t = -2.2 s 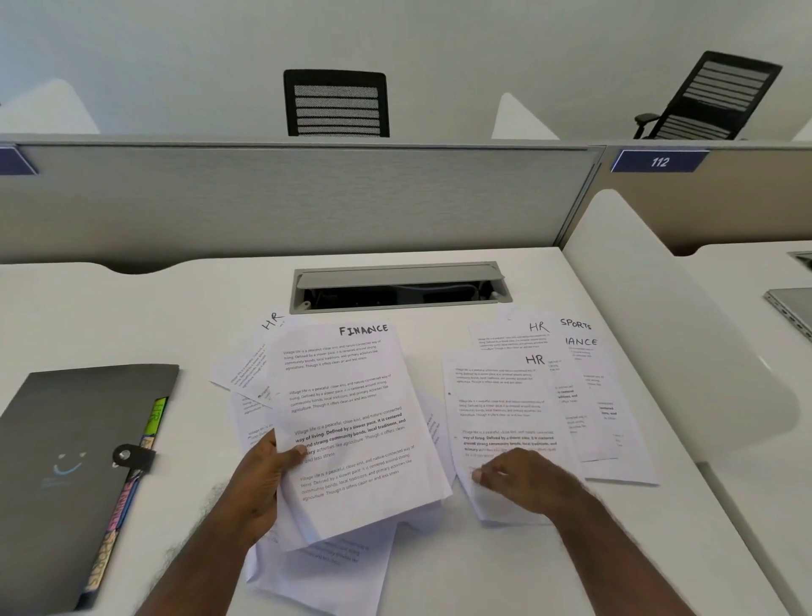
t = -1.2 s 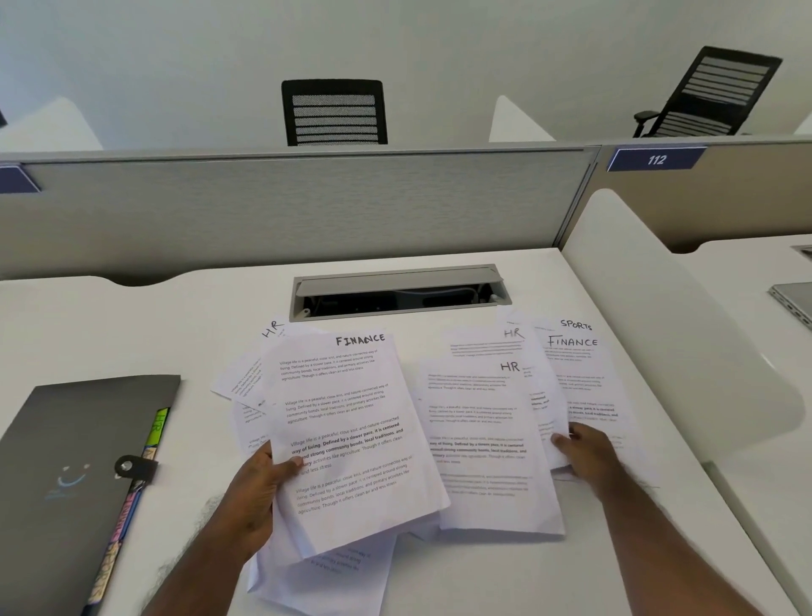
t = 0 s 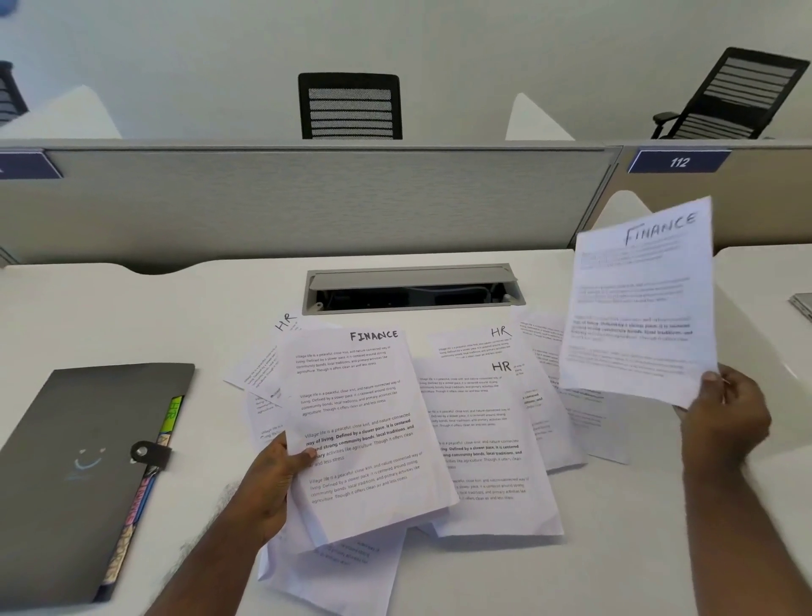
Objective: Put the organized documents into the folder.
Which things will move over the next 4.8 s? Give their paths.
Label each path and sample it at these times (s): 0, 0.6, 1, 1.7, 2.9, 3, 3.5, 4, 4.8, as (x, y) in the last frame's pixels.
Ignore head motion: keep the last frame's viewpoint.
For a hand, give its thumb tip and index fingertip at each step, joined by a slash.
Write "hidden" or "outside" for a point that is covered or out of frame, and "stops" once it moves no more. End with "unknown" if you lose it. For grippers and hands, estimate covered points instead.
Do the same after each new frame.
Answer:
stack of FINANCE papers: (364, 432) (390, 428) (416, 425) (533, 377) (518, 389) (514, 389) (492, 397) (501, 391) (507, 392)
sheet labeled FINANCE: (642, 305) (404, 402) (414, 419) (539, 369) (523, 382) (519, 382) (496, 388) (505, 383) (510, 384)
sheet labeled SPORTS: (345, 565) (345, 565) (345, 565) (345, 565) (285, 529) (262, 513) (168, 470) (196, 427) (342, 465)
sheet labeled SPORTS: hidden hidden hidden hidden hidden hidden (304, 502) (304, 502) (270, 437)
left hand: (317, 453)/(319, 426) (359, 438)/(356, 419) (379, 444)/(377, 423) (339, 477)/(292, 448) (251, 463)/(266, 460) (225, 461)/(237, 457) (89, 472)/(93, 476) (155, 444)/(160, 444) (305, 474)/(263, 466)
right hand: (712, 380)/(714, 372) (485, 424)/(482, 416) (472, 442)/(462, 429) (564, 430)/(560, 416) (551, 439)/(546, 427) (548, 438)/(543, 428) (532, 443)/(529, 428) (536, 438)/(533, 422) (540, 441)/(536, 427)

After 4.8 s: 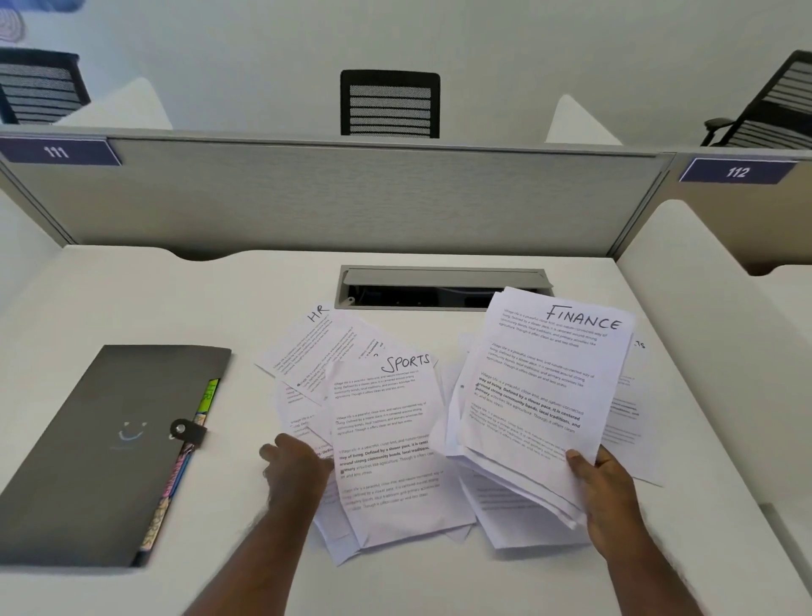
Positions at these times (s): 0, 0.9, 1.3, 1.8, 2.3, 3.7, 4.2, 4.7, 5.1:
stack of FINANCE papers: (538, 400) (510, 408) (510, 409) (520, 405) (489, 408) (487, 415) (483, 416) (458, 418) (419, 433)
sheet labeled FINANCE: (544, 392) (515, 399) (517, 400) (525, 398) (493, 401) (491, 407) (487, 408) (463, 411) hidden
sheet labeled FINANCE: (332, 523) (332, 523) (332, 523) (332, 523) (332, 523) (330, 491) (270, 421) (227, 371) (423, 439)
sheet labeled SPORTS: (307, 425) (227, 442) (212, 401) (361, 426) stops
left hand: (331, 464)/(291, 453) (160, 459)/(169, 448) (172, 440)/(179, 431) (299, 448)/(313, 445) (298, 470)/(289, 451) (293, 439)/(297, 436) unknown
right hand: (571, 453)/(567, 439) (549, 453)/(547, 437) (551, 456)/(548, 440) (560, 454)/(558, 439) (532, 454)/(531, 439) (535, 459)/(533, 444) (531, 461)/(528, 444) (507, 462)/(501, 445) (470, 459)/(458, 454)

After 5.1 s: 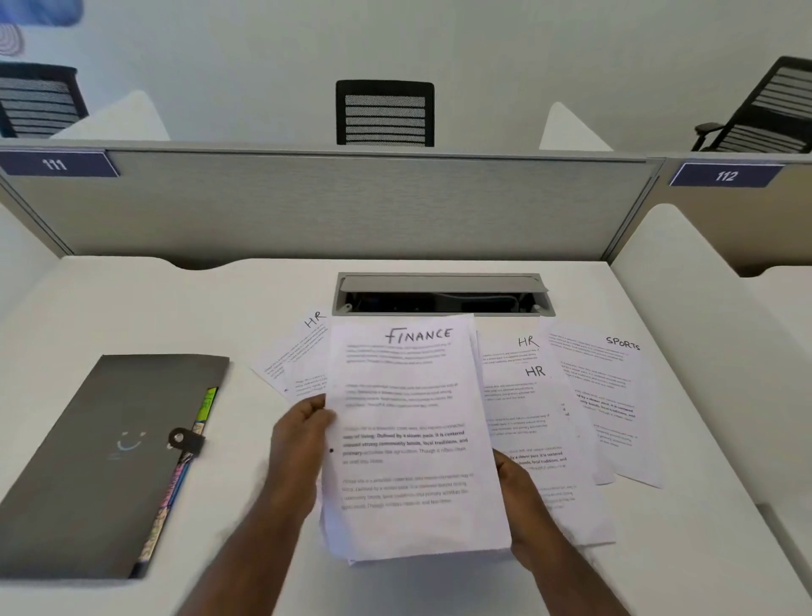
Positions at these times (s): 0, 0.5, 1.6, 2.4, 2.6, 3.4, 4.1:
stack of FINANCE papers: (416, 438) (413, 457) (421, 458) (420, 423) (420, 411) (332, 457) (268, 467)
sheet labeled FINANCE: (409, 438) (417, 456) (426, 459) (419, 424) (418, 411) (316, 459) (233, 471)
gray smiley-face folder: (121, 452) (121, 452) (121, 452) (121, 452) (121, 452) (121, 452) (94, 456)
left hand: (329, 417)/(343, 401) (367, 435)/(365, 427) (326, 426)/(339, 416) (354, 425)/(353, 406) (351, 405)/(347, 389) (188, 362)/(186, 349) (173, 472)/(150, 450)
right hand: (467, 464)/(455, 459) (472, 464)/(455, 460) (500, 456)/(497, 429) (485, 428)/(496, 410) (483, 420)/(495, 405) (406, 466)/(393, 453) (330, 505)/(322, 491)

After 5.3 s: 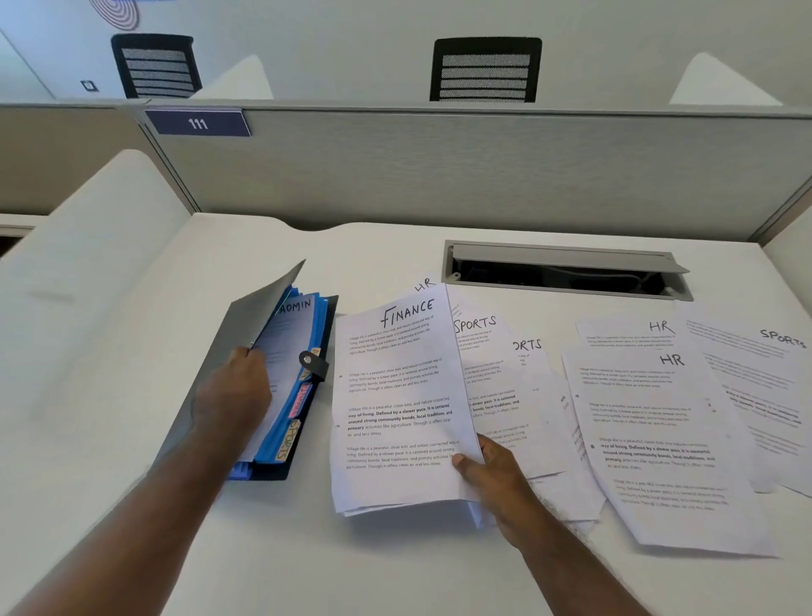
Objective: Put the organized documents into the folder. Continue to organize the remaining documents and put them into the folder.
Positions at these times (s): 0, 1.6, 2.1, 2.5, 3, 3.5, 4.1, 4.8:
stack of FINANCE papers: (402, 400) (323, 370) (307, 378) (300, 390) hidden hidden hidden hidden
sheet labeled FINANCE: (402, 400) (323, 370) hidden hidden hidden hidden hidden hidden
gray smiley-face folder: (247, 375) (250, 377) (258, 380) (259, 381) (267, 387) (275, 389) stops
left hand: (255, 378)/(254, 365) (274, 389)/(299, 344) (279, 391)/(294, 352) (292, 387)/(301, 348) (320, 408)/(323, 373) (337, 411)/(337, 392) (384, 422)/(389, 411) (453, 437)/(421, 425)
right hand: (455, 455)/(447, 439) (353, 395)/(347, 381) (320, 410)/(308, 411) (299, 413)/(294, 419) (357, 434)/(337, 398) (365, 429)/(339, 400) (546, 410)/(528, 399) (709, 463)/(755, 451)

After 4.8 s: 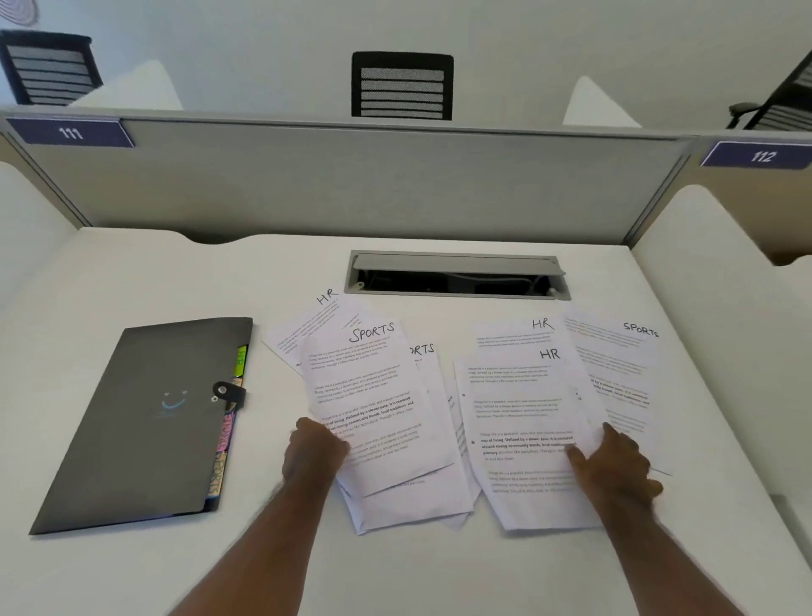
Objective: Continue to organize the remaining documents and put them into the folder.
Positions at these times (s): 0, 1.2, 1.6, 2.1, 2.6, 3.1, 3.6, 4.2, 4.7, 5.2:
sheet labeled SPORTS: (425, 483) (425, 483) (425, 483) (425, 483) (425, 483) (425, 483) (425, 483) (461, 497) (470, 485) (426, 521)
sheet labeled SPORTS: (374, 404) (374, 404) (374, 404) (374, 404) (374, 404) (374, 404) (374, 404) (440, 404) (444, 395) (410, 476)
papers labeled HR: (527, 434) (483, 428) (430, 406) (415, 396) (425, 393) (387, 407) (281, 386) (290, 389) (283, 390) (290, 397)
papers labeled HR: (523, 337) (493, 316) (513, 405) (510, 397) (455, 405) hidden hidden hidden hidden hidden
sheet labeled HR: hidden hidden hidden hidden hidden (491, 421) (503, 441) (524, 422) (524, 422) (468, 427)
left hand: (344, 446)/(314, 436) (426, 435)/(414, 418) (379, 420)/(380, 411) (358, 401)/(361, 399) (365, 387)/(366, 392) (341, 416)/(344, 400) (250, 411)/(257, 397) (255, 415)/(257, 397) (250, 418)/(250, 402) (256, 422)/(257, 404)
right hand: (571, 447)/(609, 432) (531, 427)/(529, 420) (549, 443)/(545, 433) (535, 439)/(532, 422) (478, 458)/(465, 433) (467, 430)/(466, 423) (510, 480)/(519, 459) (483, 461)/(526, 423) (492, 449)/(496, 439) (499, 431)/(519, 397)

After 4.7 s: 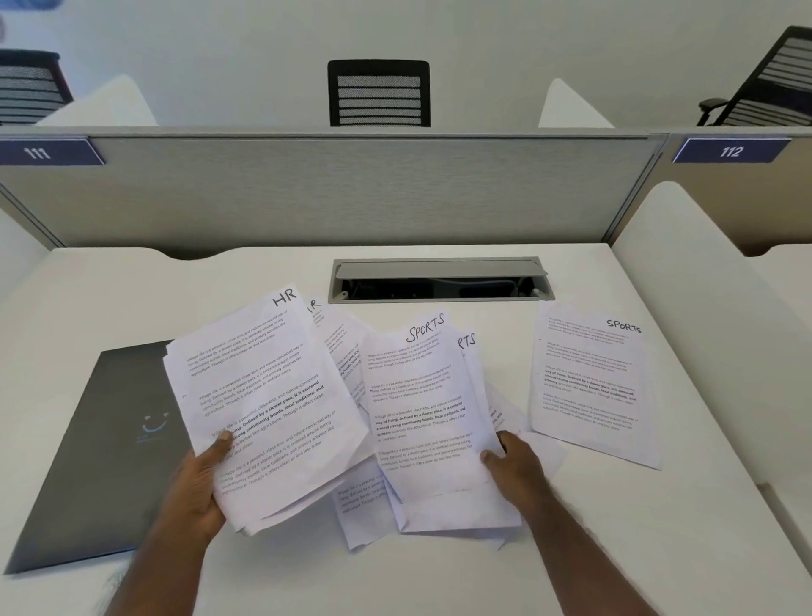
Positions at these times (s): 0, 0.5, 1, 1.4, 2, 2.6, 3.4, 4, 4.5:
sheet labeled SPORTS: (457, 495) (413, 534) stops
sheet labeled SPORTS: (425, 406) (387, 496) stops
papers labeled HR: (266, 406) (275, 413) (301, 438) (321, 440) (373, 437) (398, 436) (328, 450) (336, 450) (338, 452)
sheet labeled HR: (510, 422) (456, 433) (460, 430) (485, 410) (417, 423) (395, 436) (327, 449) (335, 448) (337, 451)
left hand: (233, 438)/(234, 421) (240, 441)/(241, 423) (267, 456)/(269, 437) (283, 449)/(284, 434) (351, 438)/(356, 424) (341, 438)/(352, 428) (290, 468)/(286, 448) (293, 472)/(290, 450) (296, 472)/(293, 450)
right hand: (481, 455)/(486, 443) (488, 435)/(507, 400) (492, 441)/(516, 404) (527, 383)/(532, 381) (464, 424)/(464, 416) (440, 442)/(441, 427) (405, 381)/(419, 349) (387, 387)/(406, 351) (403, 379)/(408, 360)

